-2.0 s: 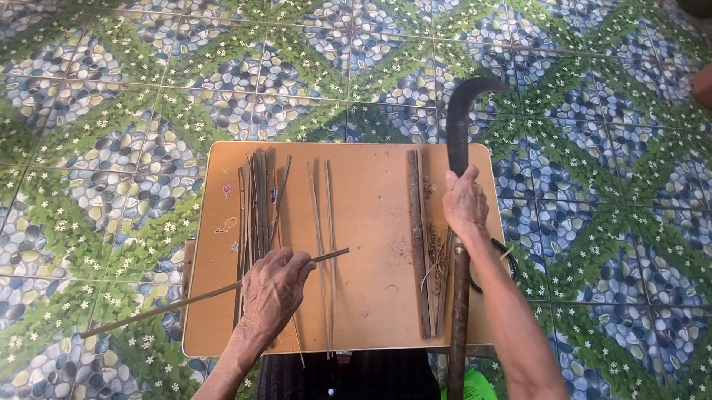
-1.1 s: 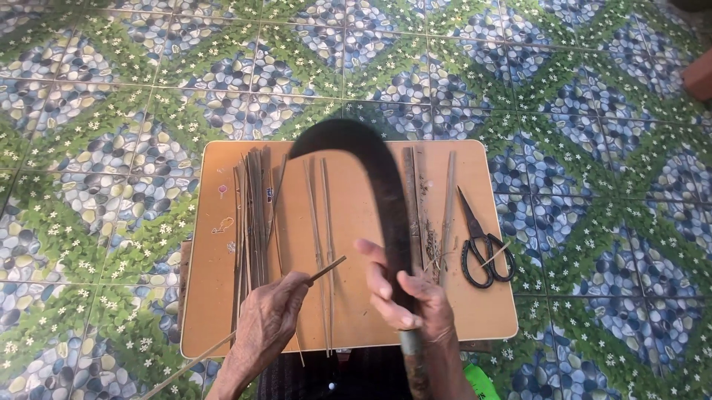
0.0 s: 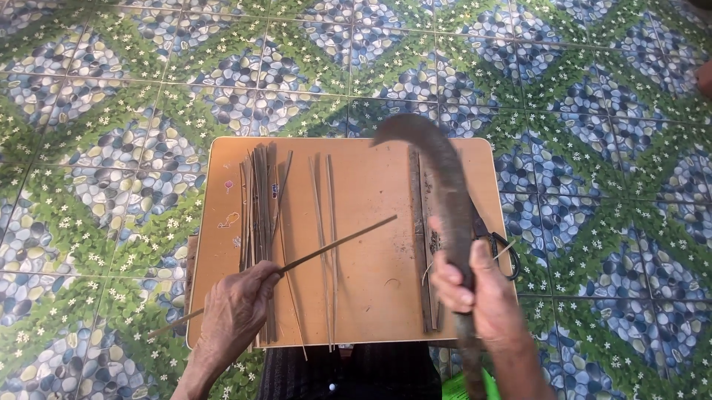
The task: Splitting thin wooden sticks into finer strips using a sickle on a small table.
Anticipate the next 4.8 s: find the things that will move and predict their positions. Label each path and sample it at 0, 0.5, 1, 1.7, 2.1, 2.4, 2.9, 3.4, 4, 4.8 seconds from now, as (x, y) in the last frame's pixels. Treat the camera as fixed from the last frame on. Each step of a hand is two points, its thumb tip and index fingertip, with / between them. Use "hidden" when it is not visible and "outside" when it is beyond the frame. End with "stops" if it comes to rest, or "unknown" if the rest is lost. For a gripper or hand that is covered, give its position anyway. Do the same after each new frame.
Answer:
curved sickle with long handle: (453, 211) (507, 213) (403, 257) (371, 256) (368, 257) (356, 258) (314, 274) (334, 269) (408, 261) (300, 278)
thin flat wooden stick: (278, 272) (254, 269) (247, 286) (233, 296) (241, 298) (241, 302) (228, 317) (210, 327) (268, 291) (238, 281)
left hand: (274, 275)/(279, 276) (256, 272)/(271, 258) (270, 283)/(257, 286) (241, 295)/(237, 308) (240, 301)/(238, 313) (245, 302)/(244, 314) (287, 277)/(290, 275) (268, 284)/(271, 298) (341, 277)/(347, 275) (276, 273)/(280, 288)
right hand: (481, 248)/(430, 224) (524, 262)/(526, 228) (433, 279)/(367, 277) (395, 259)/(384, 305) (390, 258)/(382, 302) (378, 260)/(373, 299) (333, 271)/(332, 312) (357, 271)/(303, 267) (436, 273)/(382, 253) (331, 293)/(276, 281)

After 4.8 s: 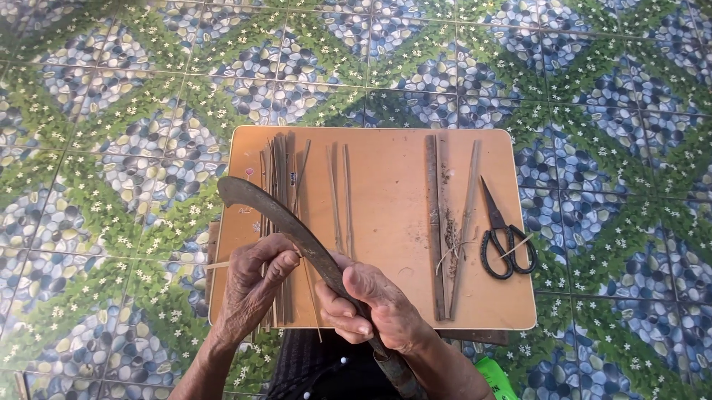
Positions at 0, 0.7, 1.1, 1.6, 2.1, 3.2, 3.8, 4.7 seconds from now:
curved sickle with long handle: (318, 258) (283, 263) (259, 269) (231, 306) (225, 313) (249, 281) (259, 275) (280, 264)
thin flat wooden stick: (258, 260) (243, 266) (230, 265) (216, 259) (214, 262) (222, 270) (225, 274) (231, 273)
left hand: (295, 254)/(297, 269) (264, 260)/(276, 263) (253, 266)/(259, 273) (222, 303)/(239, 289) (220, 319)/(233, 300) (244, 273)/(254, 276) (247, 273)/(263, 278) (257, 266)/(265, 273)
right hand: (348, 272)/(295, 261) (313, 282)/(267, 254) (294, 300)/(255, 256) (255, 339)/(238, 269) (248, 346)/(229, 277) (280, 307)/(237, 267) (288, 300)/(249, 280) (312, 286)/(274, 264)

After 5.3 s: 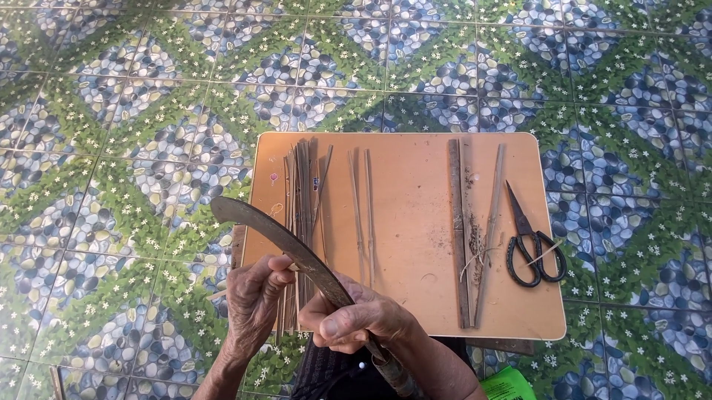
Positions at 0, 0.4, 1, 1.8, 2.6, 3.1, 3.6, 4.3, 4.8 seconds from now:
curved sickle with long handle: (313, 269) (312, 269) (317, 271) (265, 335) (265, 333) (266, 329) (270, 323) (278, 307) (278, 312)
thin flat wooden stick: (260, 280) (264, 279) (267, 286) (253, 274) (255, 274) (255, 272) (251, 276) (257, 296) (247, 309)
left hand: (286, 270)/(293, 268) (286, 276)/(289, 290) (294, 278)/(310, 266) (273, 306)/(268, 309) (268, 309)/(268, 315) (268, 312)/(269, 313) (270, 311)/(271, 316) (274, 312)/(297, 307) (266, 314)/(277, 326)
right hand: (320, 329)/(267, 266) (326, 333)/(268, 285) (327, 334)/(276, 272) (266, 394)/(261, 308) (278, 391)/(264, 316) (301, 371)/(267, 316) (310, 362)/(276, 310) (326, 346)/(284, 308) (320, 337)/(281, 323)

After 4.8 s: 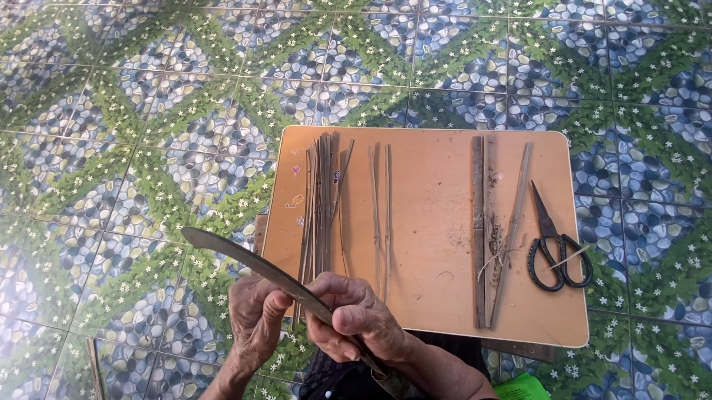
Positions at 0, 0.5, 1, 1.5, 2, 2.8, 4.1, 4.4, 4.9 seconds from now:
curved sickle with long handle: (296, 291) (319, 282) (330, 273) (327, 281) (330, 281) (337, 271) (309, 278) (320, 262) (312, 264)
thin flat wooden stick: (267, 289) (266, 286) (266, 291) (264, 298) (279, 303) (286, 298) (284, 295) (290, 286) (296, 283)
left hand: (285, 295)/(294, 308) (299, 284)/(301, 302) (295, 279)/(314, 290) (298, 284)/(303, 302) (305, 290)/(305, 310) (307, 297)/(318, 290) (302, 291)/(301, 302) (296, 283)/(300, 300) (303, 282)/(306, 294)
right hand: (334, 318)/(298, 303) (353, 302)/(319, 297) (360, 291)/(327, 282) (341, 338)/(291, 301) (348, 342)/(299, 306) (350, 327)/(302, 273) (317, 322)/(280, 289) (329, 311)/(281, 257) (322, 306)/(275, 263)

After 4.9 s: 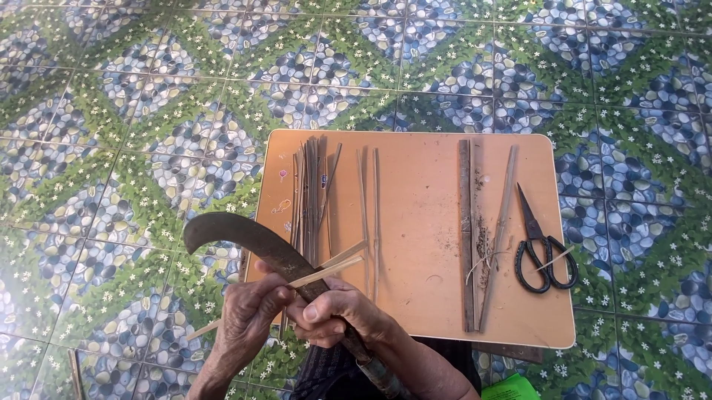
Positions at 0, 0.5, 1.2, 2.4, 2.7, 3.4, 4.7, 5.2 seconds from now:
thin flat wooden stick: (280, 290) (284, 284) (296, 280) (303, 278) (302, 281) (313, 288) (283, 285) (286, 277)
left hand: (288, 289)/(292, 300) (279, 284)/(286, 299) (290, 278)/(294, 294) (292, 279)/(296, 297) (288, 290)/(294, 297) (291, 300)/(297, 303) (277, 289)/(286, 294) (279, 280)/(289, 276)
right hand: (305, 313)/(258, 270) (308, 305)/(258, 266) (307, 308)/(257, 266) (307, 305)/(259, 268) (315, 308)/(264, 273) (309, 320)/(263, 291) (301, 324)/(268, 307) (298, 316)/(263, 282)

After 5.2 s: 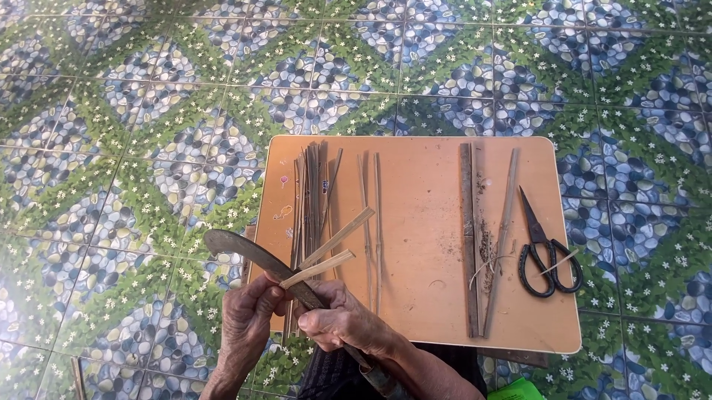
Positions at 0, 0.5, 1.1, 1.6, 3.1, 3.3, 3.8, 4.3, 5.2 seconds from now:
curved sickle with long handle: (294, 284) (304, 274) (310, 270) (316, 270) (325, 269) (316, 270) stops
thin flat wooden stick: (287, 283) (301, 278) (314, 274) (320, 275) (343, 279) (332, 275) (337, 273) (338, 265) (343, 259)
left hand: (281, 286)/(290, 281) (290, 287)/(296, 293) (296, 283)/(303, 305) (309, 286)/(308, 303) (312, 296)/(315, 270) (303, 290)/(312, 293) (301, 290)/(305, 287) (303, 286)/(310, 293) (307, 283)/(311, 291)
right hand: (300, 323)/(264, 288) (314, 322)/(269, 282) (325, 323)/(283, 299) (323, 316)/(303, 300) (330, 316)/(316, 309) (330, 322)/(279, 281) (321, 315)/(327, 321) (325, 313)/(283, 269) (319, 313)/(300, 301)

